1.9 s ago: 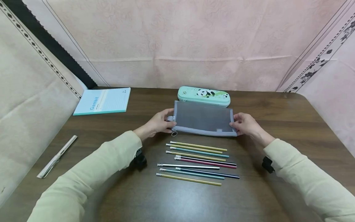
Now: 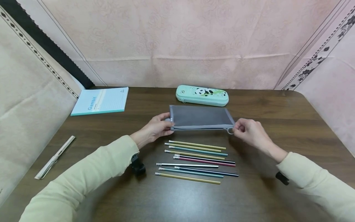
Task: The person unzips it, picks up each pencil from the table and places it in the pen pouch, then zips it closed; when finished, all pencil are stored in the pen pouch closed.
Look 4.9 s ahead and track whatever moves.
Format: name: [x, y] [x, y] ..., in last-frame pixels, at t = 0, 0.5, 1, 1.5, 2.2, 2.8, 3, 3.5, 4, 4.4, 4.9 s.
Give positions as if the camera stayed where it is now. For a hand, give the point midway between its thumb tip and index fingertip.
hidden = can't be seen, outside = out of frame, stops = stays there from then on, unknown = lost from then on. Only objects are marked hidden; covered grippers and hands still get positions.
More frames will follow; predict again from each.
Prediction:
gray mesh zipper pouch: [201, 118] [204, 121] [208, 124] [211, 128] [224, 136] [245, 140] [245, 141] [243, 141] [241, 143] [242, 142] [244, 142]
yellow pencil: [197, 145] [197, 145] [197, 145] [197, 145] [197, 145] [200, 145] [197, 141] [215, 135] [233, 137] hidden hidden
left hand: [172, 119] [175, 119] [177, 115] [201, 131] [211, 136] [191, 142] [186, 139] [210, 136] [229, 134] [230, 135] [196, 143]
right hand: [234, 131] [243, 131] [235, 126] [237, 129] [222, 129] [241, 127] [241, 127] [238, 126] [235, 126] [236, 126] [240, 126]

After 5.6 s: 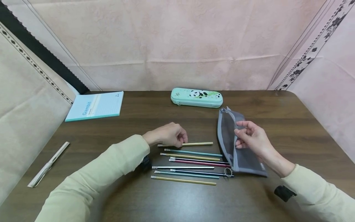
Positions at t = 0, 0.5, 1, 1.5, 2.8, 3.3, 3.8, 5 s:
yellow pencil: [185, 144] [212, 139] [227, 139] hidden hidden hidden hidden hidden
teal pencil: [194, 153] [194, 153] [194, 153] [194, 153] [189, 144] [218, 139] [229, 140] hidden
left hand: [181, 144] [211, 138] [225, 135] [212, 139] [179, 146] [215, 141] [228, 140] [186, 156]

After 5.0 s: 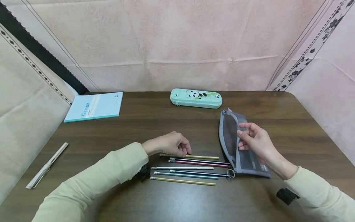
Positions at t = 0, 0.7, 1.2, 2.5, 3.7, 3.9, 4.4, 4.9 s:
yellow pencil: [190, 156] [200, 139] [228, 140] hidden hidden hidden hidden hidden
black pencil: [200, 161] [200, 161] [200, 161] [200, 161] [224, 140] [228, 141] hidden hidden
left hand: [186, 156] [200, 140] [228, 138] [192, 159] [223, 141] [228, 140] [232, 142] [203, 155]

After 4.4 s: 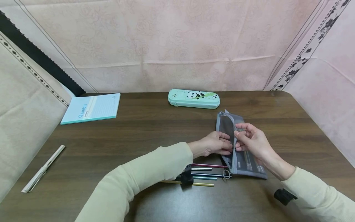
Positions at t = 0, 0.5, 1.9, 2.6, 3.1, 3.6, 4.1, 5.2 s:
red pencil: [198, 165] [198, 165] [197, 145] [229, 143] hidden hidden hidden hidden
silver gray pencil: [195, 169] [195, 169] [195, 169] [195, 169] [195, 169] [195, 169] [177, 170] [209, 143]
left hand: [230, 142] [201, 156] [193, 148] [230, 140] [228, 143] [186, 164] [178, 168] [211, 140]

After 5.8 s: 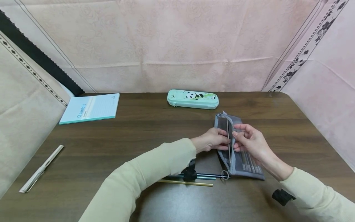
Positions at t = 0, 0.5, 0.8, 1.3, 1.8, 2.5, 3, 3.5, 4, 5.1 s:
dark blue pencil: [199, 175] [199, 175] [199, 175] [198, 174] [190, 164] [205, 144] [224, 141] [232, 139] hidden hidden
left hand: [229, 138] [221, 147] [196, 163] [189, 172] [179, 163] [199, 148] [223, 143] [231, 143] [208, 158] [179, 171]

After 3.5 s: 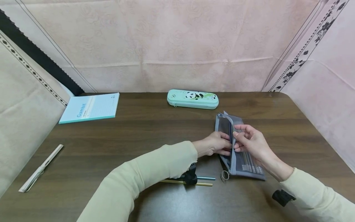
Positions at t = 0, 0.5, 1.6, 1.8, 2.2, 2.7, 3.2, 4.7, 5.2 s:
teal pencil: [201, 178] [201, 178] [183, 173] [182, 169] [196, 148] [220, 145] [229, 144] hidden hidden
left hand: [231, 143] [208, 158] [179, 171] [178, 167] [194, 150] [221, 141] [228, 139] [175, 180] [176, 180]

